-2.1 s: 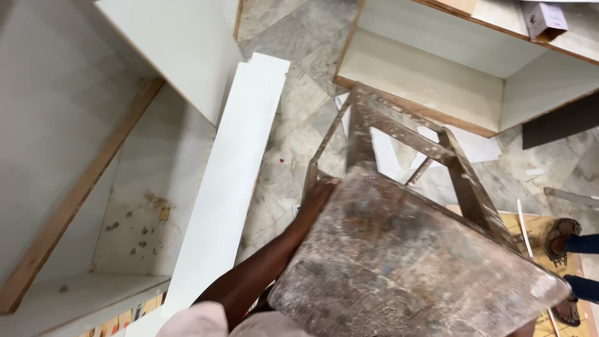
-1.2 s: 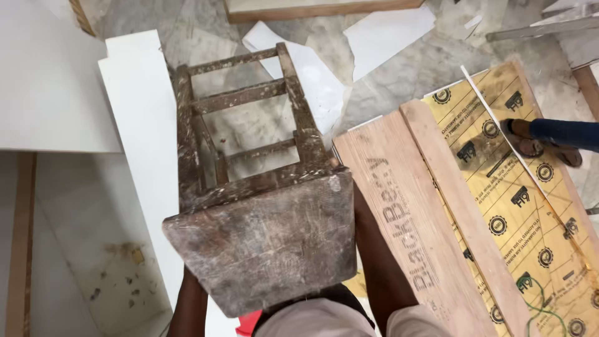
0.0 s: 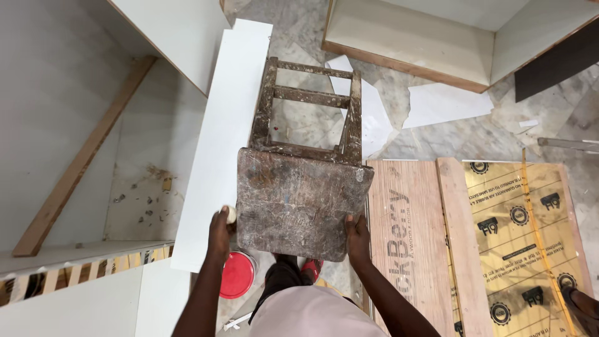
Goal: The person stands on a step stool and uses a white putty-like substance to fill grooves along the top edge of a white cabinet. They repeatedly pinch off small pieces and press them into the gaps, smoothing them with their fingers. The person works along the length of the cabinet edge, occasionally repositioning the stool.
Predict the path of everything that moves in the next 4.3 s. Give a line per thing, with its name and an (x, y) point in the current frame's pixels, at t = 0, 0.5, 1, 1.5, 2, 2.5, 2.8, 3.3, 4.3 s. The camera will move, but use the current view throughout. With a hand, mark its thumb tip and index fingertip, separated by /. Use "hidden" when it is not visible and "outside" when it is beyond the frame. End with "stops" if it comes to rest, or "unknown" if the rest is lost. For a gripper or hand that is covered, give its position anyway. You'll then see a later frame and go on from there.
paint-stained wooden stool: (304, 183) (308, 162) (310, 88) (316, 103) (352, 104) (359, 109) (345, 111) (342, 111) (341, 115)
cream-white putty-like ball: (230, 214) (229, 180) (260, 107) (264, 113) (282, 97) (290, 91) (279, 111) (278, 117) (289, 130)
left hand: (225, 207)/(231, 209) (234, 178)/(232, 178) (271, 105)/(253, 105) (276, 108)/(250, 108) (297, 99)/(273, 96) (305, 98)/(279, 91) (293, 111)/(265, 105) (292, 116)/(263, 112) (303, 131)/(276, 123)
right hand: (351, 215)/(351, 215) (368, 166)/(364, 178) (369, 100)/(382, 97) (375, 124)/(383, 135) (394, 124)/(397, 136) (382, 119)/(391, 118) (372, 126)/(384, 124) (367, 128)/(379, 131) (371, 118)/(382, 124)

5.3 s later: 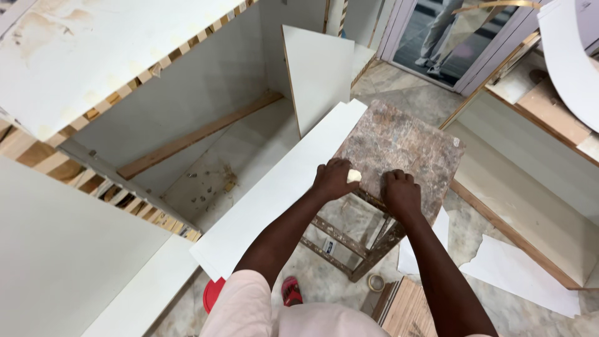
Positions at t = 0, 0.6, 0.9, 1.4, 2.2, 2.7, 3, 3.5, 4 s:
cream-white putty-like ball: (353, 176) (346, 154) (344, 132) (353, 134) (345, 127) (373, 150) (402, 183) (386, 169) (374, 170)
left hand: (357, 186)/(348, 168) (346, 164)/(348, 141) (352, 139)/(346, 122) (359, 138)/(354, 124) (354, 134)/(341, 118) (387, 164)/(376, 130) (410, 193)/(414, 167) (390, 176)/(380, 152) (381, 177)/(366, 160)
right hand: (387, 187)/(392, 178) (392, 179)/(398, 157) (448, 135)/(474, 117) (439, 158)/(455, 148) (445, 180)/(466, 163) (400, 197)/(416, 174) (468, 184)/(498, 157) (417, 189)/(428, 173) (385, 164)/(395, 159)

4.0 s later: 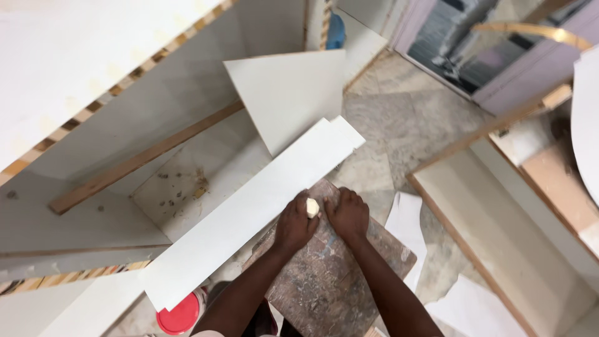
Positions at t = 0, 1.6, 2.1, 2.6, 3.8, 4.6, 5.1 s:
cream-white putty-like ball: (312, 207) hidden outside outside hidden hidden hidden
left hand: (318, 215)/(305, 194) (257, 145)/(248, 130) outside outside (220, 195)/(189, 167) (222, 201)/(192, 173) (220, 203)/(190, 172)

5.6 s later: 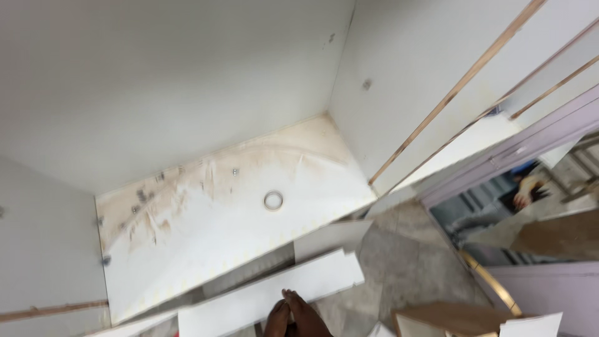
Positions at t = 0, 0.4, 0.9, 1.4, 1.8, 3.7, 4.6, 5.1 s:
left hand: (290, 298)/(283, 294) (334, 140)/(268, 24) unknown
right hand: (285, 313)/(285, 289) (413, 91)/outside unknown

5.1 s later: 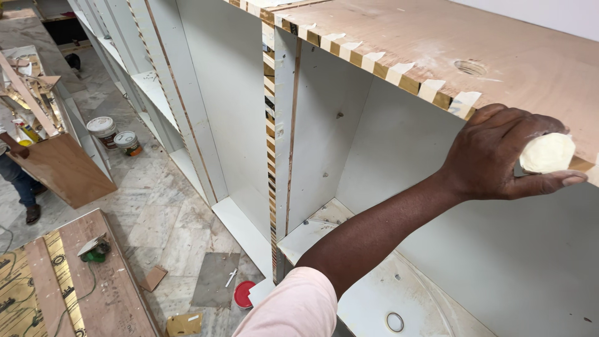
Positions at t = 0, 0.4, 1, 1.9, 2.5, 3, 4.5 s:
cream-white putty-like ball: (547, 154) (578, 157) outside outside outside outside outside
left hand: (564, 182)/(550, 136) outside/(579, 133) outside outside outside outside outside

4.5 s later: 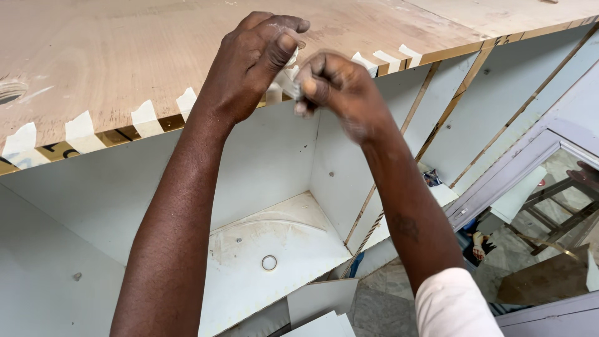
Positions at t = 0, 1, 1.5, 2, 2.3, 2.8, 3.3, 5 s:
cream-white putty-like ball: (291, 53) (289, 49) (284, 48) (268, 49) (267, 49) (265, 42) hidden (283, 39)
masking tape strip: (411, 55) (409, 60) (409, 62) (419, 62) (415, 65) (417, 81) hidden hidden
left hand: (296, 47)/(302, 31) (275, 45)/(300, 34) (275, 41)/(290, 38) (296, 68)/(266, 32) (301, 67)/(261, 28) (299, 57)/(274, 18) (282, 39)/(281, 29) (287, 51)/(281, 20)
right hand: (307, 84)/(307, 87) (396, 37)/(388, 34) (413, 45)/(415, 46) (433, 45)/(438, 48) (422, 57)/(428, 54) (420, 90)/(420, 95) (356, 114)/(352, 105) unknown

